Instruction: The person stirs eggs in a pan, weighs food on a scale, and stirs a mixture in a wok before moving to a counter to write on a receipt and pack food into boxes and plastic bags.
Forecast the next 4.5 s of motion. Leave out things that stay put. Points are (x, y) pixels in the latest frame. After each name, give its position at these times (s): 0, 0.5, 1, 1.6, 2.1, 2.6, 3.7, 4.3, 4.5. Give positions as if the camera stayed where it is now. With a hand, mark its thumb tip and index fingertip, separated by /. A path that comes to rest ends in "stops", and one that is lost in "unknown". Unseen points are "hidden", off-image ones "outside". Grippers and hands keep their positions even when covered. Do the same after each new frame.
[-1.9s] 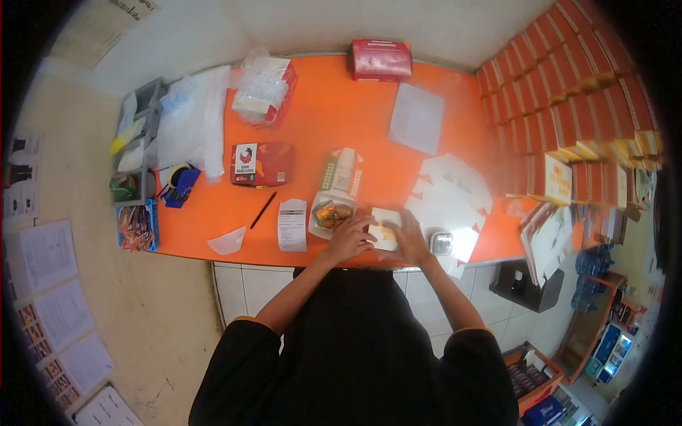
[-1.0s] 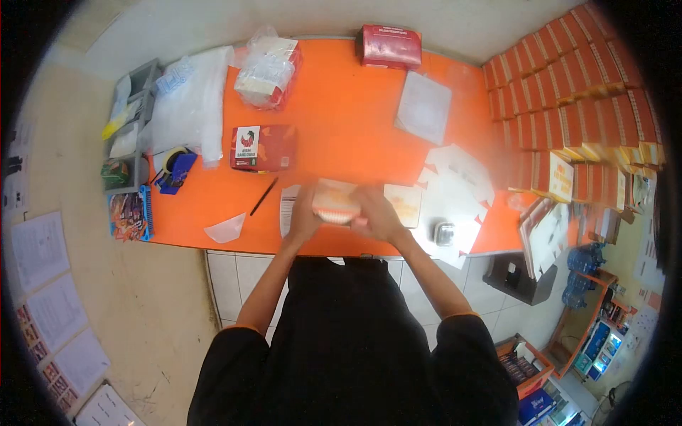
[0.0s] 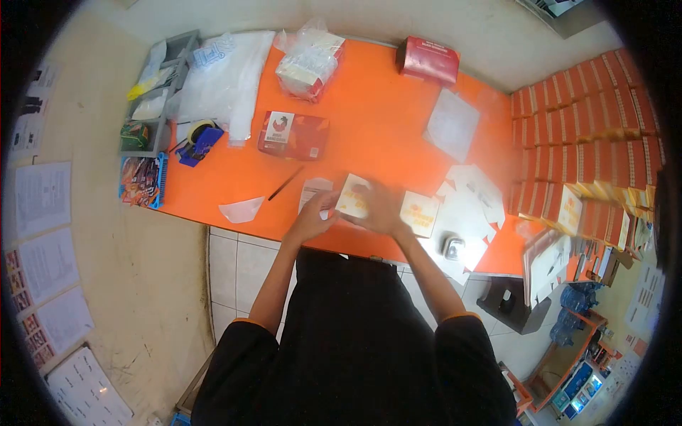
small white and yellow food box: (358, 198) (357, 203) (373, 199) (367, 200) stops
clear plastic bag: (227, 85) (227, 85) (227, 85) (220, 82) (192, 94) (197, 204) (303, 376) outside (308, 351)
left hand: (339, 213)/(337, 191) (343, 210)/(344, 197) (185, 123)/(174, 112) (165, 86)/(166, 80) (164, 121)/(165, 108) (143, 132)/(153, 139) (283, 353)/(293, 359) outside (305, 341)/(307, 335)
right hand: (351, 214)/(357, 185) (348, 222)/(351, 192) (307, 206)/(311, 181) (224, 81)/(227, 72) (154, 122)/(161, 115) (170, 230)/(183, 210) (305, 422)/outside outside (275, 373)/(281, 369)

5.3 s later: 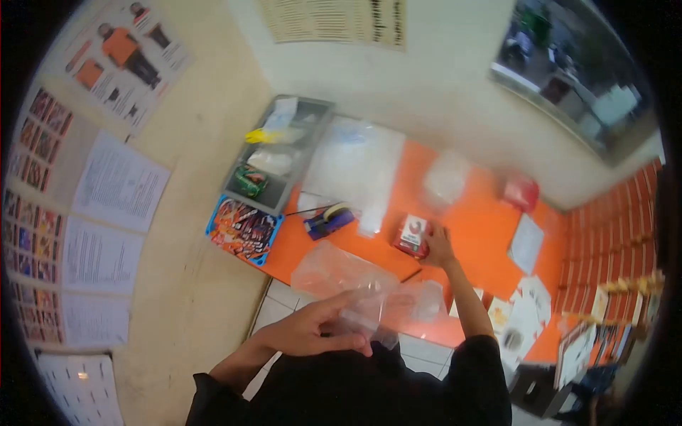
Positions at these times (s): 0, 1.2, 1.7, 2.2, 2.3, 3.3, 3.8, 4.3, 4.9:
small white and yellow food box: (467, 302) (467, 302) (467, 302) (467, 302) (467, 302) (464, 295) (312, 262) (343, 258) (324, 260)
red food box with chicken logo: (417, 236) (316, 285) (313, 262) (320, 262) (322, 262) (309, 261) stops
clear plastic bag: (357, 288) (300, 275) (303, 259) (300, 256) (298, 251) (310, 253) (281, 253) (271, 249) (275, 249)
left hand: (362, 341)/(380, 291) (257, 279)/(265, 262) (241, 260)/(244, 245) (258, 258)/(260, 231) (250, 255)/(250, 228) (260, 257)/(260, 230) (258, 273)/(258, 238) (262, 282)/(262, 247) (247, 260)/(243, 225)
right hand: (420, 257)/(422, 232) (302, 291)/(301, 270) (319, 265)/(322, 248) (303, 263)/(304, 244) (298, 264)/(298, 246) (464, 309)/(470, 272) (314, 280)/(310, 245) (307, 279)/(310, 270) (304, 268)/(296, 249)

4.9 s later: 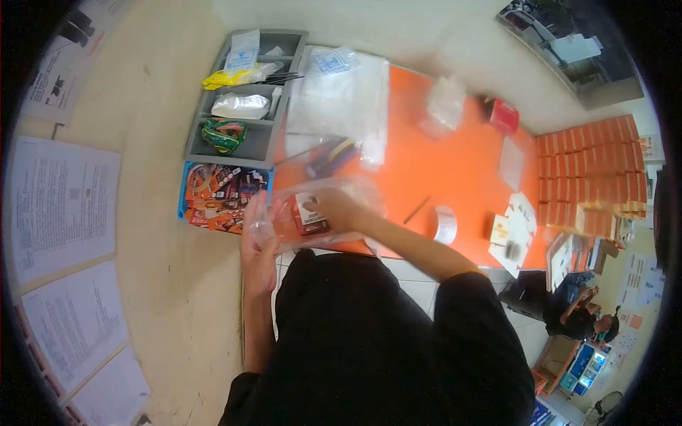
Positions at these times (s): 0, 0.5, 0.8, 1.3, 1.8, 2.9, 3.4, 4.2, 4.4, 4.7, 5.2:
small white and yellow food box: (499, 229) (499, 229) (499, 229) (495, 202) (301, 208) (307, 211) stops
clear plastic bag: (314, 213) (331, 209) (348, 208) (347, 207) (298, 212) (365, 213) (343, 212) (281, 184) (281, 184) (281, 184) (286, 199)
small clear sauce container: (513, 251) (513, 251) (513, 251) (513, 251) (513, 251) (508, 254) (412, 212) (294, 207) (294, 207) (294, 207) hidden
white plastic spoon: hidden hidden hidden hidden hidden hidden hidden hidden (243, 96) (265, 91) hidden
left hand: (280, 238)/(257, 193) (298, 245)/(276, 205) (283, 231)/(266, 200) (290, 222)/(270, 193) (294, 261)/(288, 213) (278, 212)/(280, 212) (289, 214)/(288, 200) (232, 110)/(232, 109) (231, 88)/(231, 88) (246, 102)/(253, 96) (263, 213)/(261, 189)
right hand: (324, 222)/(308, 203) (341, 216)/(326, 187) (474, 219)/(486, 206) (481, 217)/(493, 203) (297, 218)/(307, 198) (498, 254)/(504, 248) (411, 231)/(415, 201) (341, 223)/(343, 213) (358, 219)/(360, 213) (296, 133)/(305, 114) (300, 208)/(306, 204)

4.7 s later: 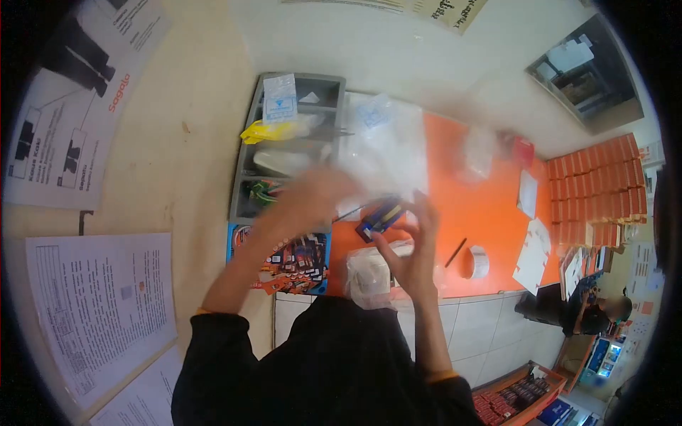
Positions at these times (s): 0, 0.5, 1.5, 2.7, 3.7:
clear plastic bag: (378, 277) (374, 277) (424, 283) (376, 273) (388, 277)
printed paper receipt: (478, 262) (478, 262) (478, 262) (444, 247) (456, 234)
left hand: (342, 191)/(347, 184) (346, 288)/(343, 267) (370, 303)/(358, 292) (392, 292)/(385, 288) (421, 309)/(418, 296)
right hand: (399, 228)/(411, 212) (384, 282)/(385, 275) (450, 281)/(441, 274) (412, 272)/(413, 240) (433, 271)/(440, 242)

